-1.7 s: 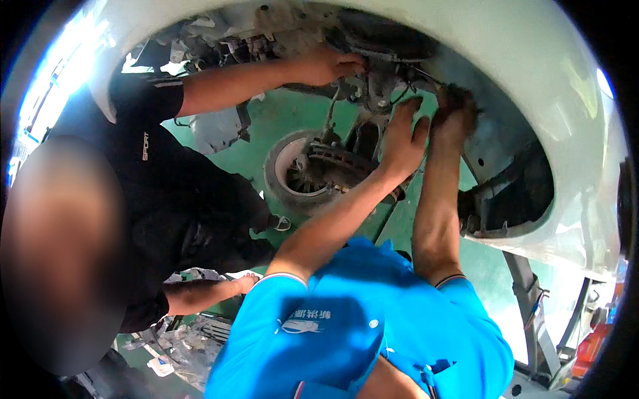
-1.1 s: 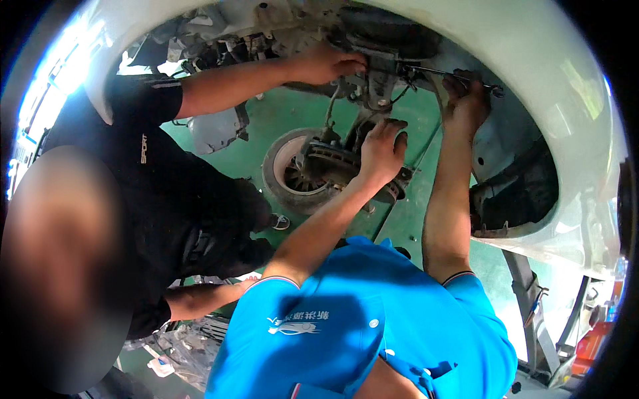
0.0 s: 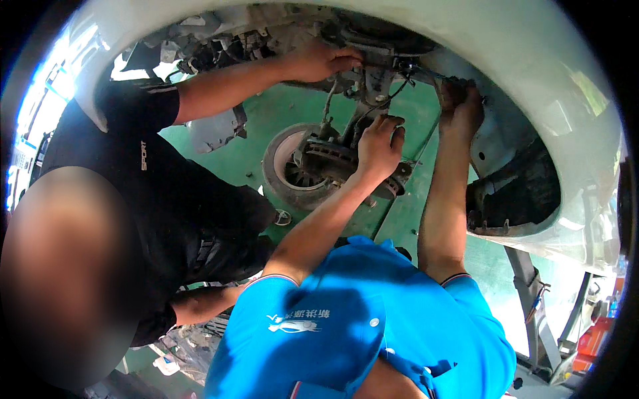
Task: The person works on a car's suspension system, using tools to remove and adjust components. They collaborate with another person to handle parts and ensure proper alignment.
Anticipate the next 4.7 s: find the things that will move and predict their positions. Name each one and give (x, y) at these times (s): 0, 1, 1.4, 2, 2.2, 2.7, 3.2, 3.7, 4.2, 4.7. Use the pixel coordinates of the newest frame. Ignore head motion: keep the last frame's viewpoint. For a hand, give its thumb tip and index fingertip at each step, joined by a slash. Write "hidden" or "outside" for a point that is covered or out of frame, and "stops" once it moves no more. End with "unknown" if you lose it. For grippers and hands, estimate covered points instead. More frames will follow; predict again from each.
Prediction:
silver combination wrench: (445, 79) (442, 69) (431, 86) (427, 56) (427, 61) (436, 66) (432, 86) (435, 83) (438, 79) (428, 73)
right hand: (468, 85)/(460, 79) (466, 66)/(459, 60) (455, 97)/(453, 95) (447, 56)/(451, 48) (453, 57)/(456, 55) (463, 61)/(448, 60) (448, 95)/(445, 90) (451, 45)/(454, 40) (473, 84)/(466, 84) (451, 85)/(446, 74)

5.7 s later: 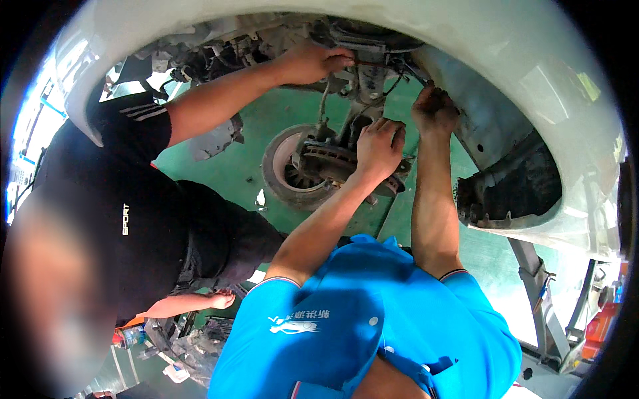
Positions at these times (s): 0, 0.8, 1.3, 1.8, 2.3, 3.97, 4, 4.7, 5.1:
silver combination wrench: (423, 81) (432, 66) hidden hidden hidden hidden hidden hidden hidden
steering knuckle with brake disc: (338, 159) (338, 159) (338, 159) (338, 159) (338, 159) (338, 159) (338, 159) (350, 165) (351, 163)
left hand: (400, 131)/(401, 127) (398, 125)/(400, 119) (395, 121)/(396, 115) (383, 95)/(389, 96) (370, 70)/(379, 74) (440, 101)/(447, 105) (440, 99)/(448, 102) (438, 129)/(443, 127) (433, 128)/(440, 131)
right hand: (449, 91)/(444, 86) (456, 63)/(456, 55) (457, 74)/(456, 66) (456, 83)/(464, 73) (458, 87)/(467, 76) (465, 99)/(473, 85) (465, 97)/(474, 82) (476, 76)/(476, 62) (473, 81)/(473, 67)

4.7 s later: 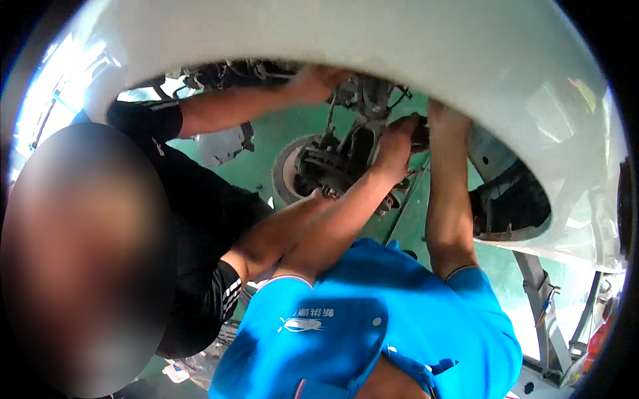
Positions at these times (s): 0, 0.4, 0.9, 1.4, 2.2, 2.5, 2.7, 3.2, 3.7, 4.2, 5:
silver combination wrench: hidden hidden hidden hidden (426, 83) (425, 79) (423, 75) (428, 78) (444, 103) (453, 132) (392, 130)
steering knuckle with brake disc: (340, 170) (342, 168) (337, 170) (337, 172) (358, 186) (351, 187) (353, 186) (353, 189) (367, 196) (367, 196) (362, 194)
left hand: (417, 130)/(424, 128) (416, 130)/(424, 133) (416, 123)/(423, 122) (406, 126)/(412, 125) (375, 108)/(371, 101) (373, 97)/(365, 86) (371, 95)/(366, 83) (365, 105)/(360, 96) (407, 96)/(419, 101) (403, 107)/(408, 107) (365, 115)/(366, 113)
right hand: (457, 77)/(459, 65) (455, 82)/(456, 70) (460, 79)/(458, 64) (467, 73)/(462, 58) (485, 71)/(469, 62) (484, 67)/(471, 56) (452, 68)/(444, 62) (479, 60)/(460, 48) (448, 102)/(441, 95) (478, 118)/(463, 107) (410, 74)/(400, 82)

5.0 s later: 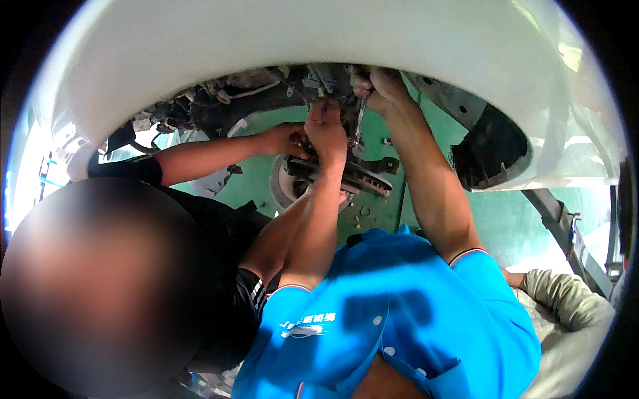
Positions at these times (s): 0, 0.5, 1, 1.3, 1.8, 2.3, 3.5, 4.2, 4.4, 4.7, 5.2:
left hand: (332, 102)/(333, 100) (325, 124)/(329, 113) (321, 167)/(332, 142) (316, 142)/(323, 125) (319, 126)/(325, 115) (325, 129)/(319, 115) (342, 125)/(339, 119) (320, 133)/(322, 127) (320, 131)/(324, 125) (320, 132)/(321, 123) (317, 129)/(319, 123)
right hand: (360, 51)/(353, 62) (353, 54)/(352, 60) (349, 54)/(349, 57) (351, 52)/(351, 57) (348, 53)/(348, 57) (349, 56)/(349, 61) (359, 56)/(359, 60) (354, 56)/(357, 57) (350, 59)/(355, 64) (357, 57)/(358, 60) (356, 57)/(357, 60)

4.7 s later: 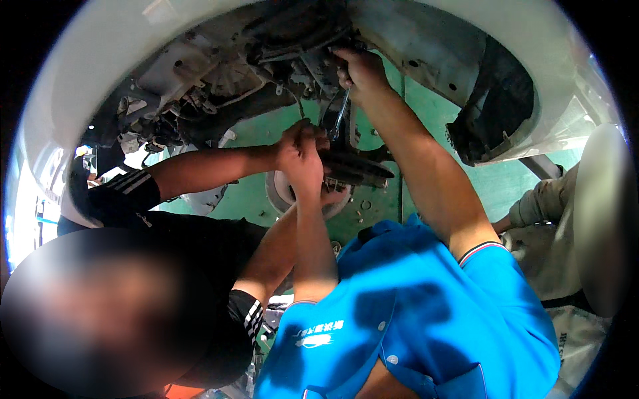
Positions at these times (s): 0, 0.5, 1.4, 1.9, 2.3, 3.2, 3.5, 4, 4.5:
left hand: (305, 130)/(305, 121) (302, 128)/(303, 121) (303, 131)/(305, 126) (325, 107)/(316, 97) (317, 116)/(307, 106) (318, 118)/(310, 106) (306, 115)/(300, 103) (303, 119)/(297, 109) (310, 132)/(306, 124)

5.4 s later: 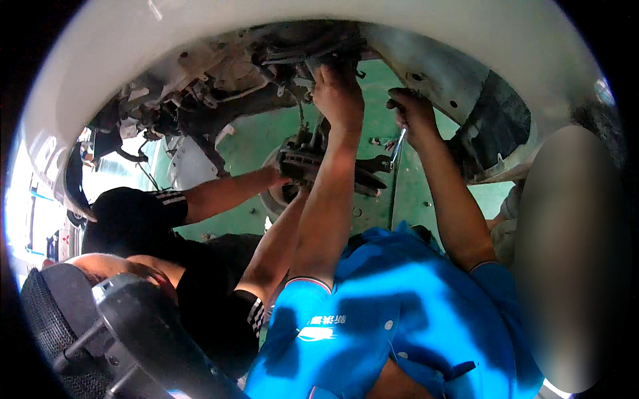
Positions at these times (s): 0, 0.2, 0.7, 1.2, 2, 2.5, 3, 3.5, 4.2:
silver combination wrench: (402, 137) (400, 141) (419, 168) (403, 180) hidden hidden (481, 318) (467, 312) (442, 315)
steering knuckle with brake disc: (319, 169) (319, 169) (319, 169) (348, 171) (351, 174) (351, 174) (351, 174) hidden hidden
small metal fastener: hidden hidden hidden (329, 149) (417, 281) (456, 354) (541, 228) (527, 161) hidden
left hand: (347, 64)/(336, 65) (348, 64)/(335, 66) (347, 64)/(337, 70) (340, 135)/(333, 131) (363, 233)/(364, 221) (451, 358)/(462, 351) (541, 230)/(541, 224) (530, 169)/(528, 157) (397, 304)/(399, 298)
right hand: (393, 95)/(392, 97) (391, 106)/(390, 108) (409, 134)/(406, 137) (396, 145)/(394, 152) (407, 260)/(415, 258) (407, 327)/(408, 317) (485, 316)/(480, 316) (468, 313)/(468, 313) (442, 319)/(441, 319)

